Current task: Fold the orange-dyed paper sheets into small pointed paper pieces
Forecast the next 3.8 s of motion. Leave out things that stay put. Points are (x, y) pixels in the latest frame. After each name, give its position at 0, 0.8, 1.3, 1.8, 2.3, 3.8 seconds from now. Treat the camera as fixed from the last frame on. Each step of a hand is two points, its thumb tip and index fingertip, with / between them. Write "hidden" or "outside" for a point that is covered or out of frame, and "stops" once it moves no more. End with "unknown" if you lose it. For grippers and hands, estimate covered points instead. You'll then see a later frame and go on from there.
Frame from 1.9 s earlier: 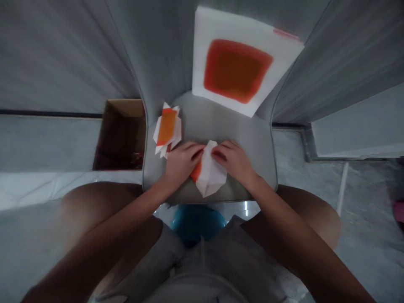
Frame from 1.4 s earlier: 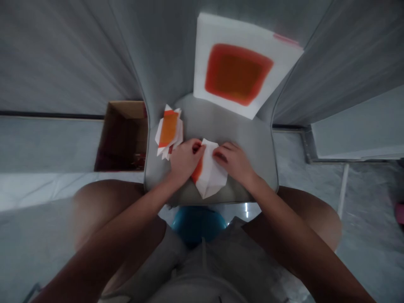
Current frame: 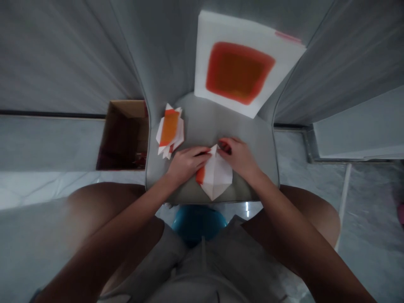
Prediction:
folded orange and white paper: (214, 173) (217, 173) (210, 174) (206, 168) (210, 157) (200, 163)
left hand: (206, 159)/(211, 158) (210, 153)/(212, 147) (212, 149)/(212, 156) (206, 145)/(207, 147) (214, 160)/(220, 154) (210, 168)/(218, 152)
right hand: (219, 148)/(216, 143) (216, 146)/(215, 146) (213, 148)/(213, 147) (215, 144)/(214, 143) (227, 148)/(229, 148) (224, 165)/(216, 157)

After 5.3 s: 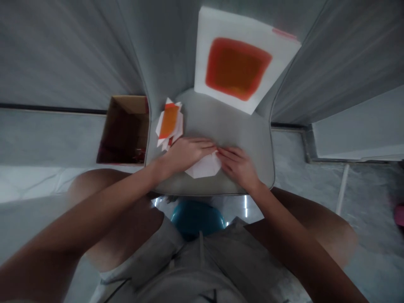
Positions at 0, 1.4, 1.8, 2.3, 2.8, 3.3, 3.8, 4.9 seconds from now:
folded orange and white paper: (201, 163) (199, 160) (201, 159) (201, 159) (201, 158) (202, 159) hidden (212, 161)
left hand: (205, 151)/(218, 150) (205, 159)/(214, 148) (207, 158)/(215, 146) (209, 159)/(215, 146) (211, 161)/(214, 146) (208, 163)/(214, 148) unknown
right hand: (221, 160)/(213, 154) (222, 162)/(214, 152) (225, 162)/(219, 151) (225, 162)/(222, 151) (217, 171)/(220, 152) (235, 180)/(233, 165) (229, 166)/(228, 165) (211, 139)/(215, 140)

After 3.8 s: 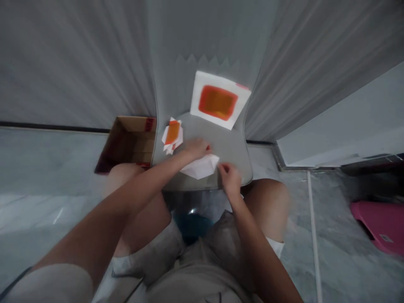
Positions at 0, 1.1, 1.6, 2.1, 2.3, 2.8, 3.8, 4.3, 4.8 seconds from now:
folded orange and white paper: hidden (206, 159) (211, 150) (210, 148) (211, 147) (210, 155) stops
right hand: (219, 164)/(218, 166) (205, 143)/(208, 145) (209, 135)/(211, 140) (209, 133)/(210, 138) (209, 133)/(210, 137) (210, 132)/(210, 136) (209, 135)/(210, 140) (211, 130)/(212, 140) (208, 135)/(209, 141)

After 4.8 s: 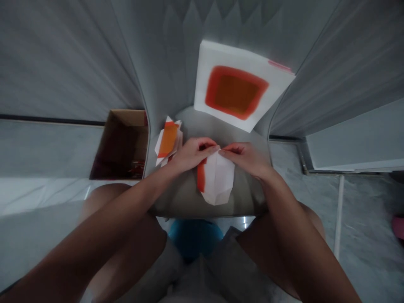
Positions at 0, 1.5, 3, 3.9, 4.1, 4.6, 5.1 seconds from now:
folded orange and white paper: (216, 177) (198, 195) (197, 201) (200, 198) (199, 197) (199, 203) (200, 208)
left hand: (221, 147)/(219, 150) (174, 188)/(164, 176) (174, 210)/(179, 205) (180, 198)/(180, 195) (179, 197)/(180, 192) (179, 206)/(187, 198) (185, 218)/(194, 212)
right hand: (218, 151)/(219, 155) (218, 202)/(216, 188) (219, 215)/(210, 207) (221, 201)/(218, 190) (222, 200)/(218, 189) (218, 206)/(214, 195) (212, 218)/(205, 206)

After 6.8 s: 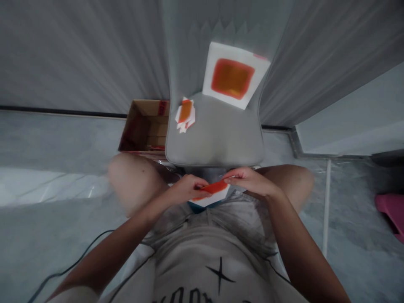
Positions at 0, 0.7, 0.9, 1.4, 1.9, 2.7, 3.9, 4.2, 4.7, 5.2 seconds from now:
folded orange and white paper: (212, 192) (211, 183) (208, 189) (207, 189) (205, 190) (204, 190) (208, 187) (208, 187) (209, 183) (210, 180)
left hand: (213, 195)/(209, 197) (212, 184)/(211, 188) (212, 178)/(213, 182) (211, 173)/(211, 173) (212, 168)/(213, 164) (209, 164)/(211, 165) (212, 165)/(215, 168) (208, 176)/(208, 178) (209, 179)/(208, 184) (209, 178)/(208, 182)
right hand: (224, 180)/(221, 181) (221, 173)/(216, 178) (218, 176)/(214, 182) (216, 178)/(213, 183) (215, 179)/(213, 182) (213, 178)/(210, 180) (218, 177)/(215, 180) (218, 175)/(216, 179) (219, 172)/(217, 175) (216, 175)/(216, 181)

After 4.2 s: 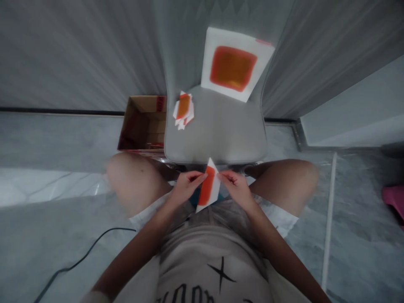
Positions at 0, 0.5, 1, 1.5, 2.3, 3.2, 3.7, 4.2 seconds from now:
folded orange and white paper: (208, 186) (210, 182) (210, 179) (210, 173) (215, 167) (219, 164) (219, 160) (216, 172)
left hand: (208, 175)/(208, 177) (210, 179)/(209, 183) (209, 177)/(209, 180) (210, 178)/(210, 183) (215, 182)/(215, 187) (215, 183)/(216, 186) (215, 176)/(215, 180) (214, 173)/(216, 176)
right hand: (219, 174)/(216, 177) (220, 171)/(217, 174) (217, 174)/(217, 180) (215, 175)/(214, 181) (218, 172)/(217, 175) (219, 176)/(216, 176) (219, 176)/(216, 177) (217, 185)/(216, 188)

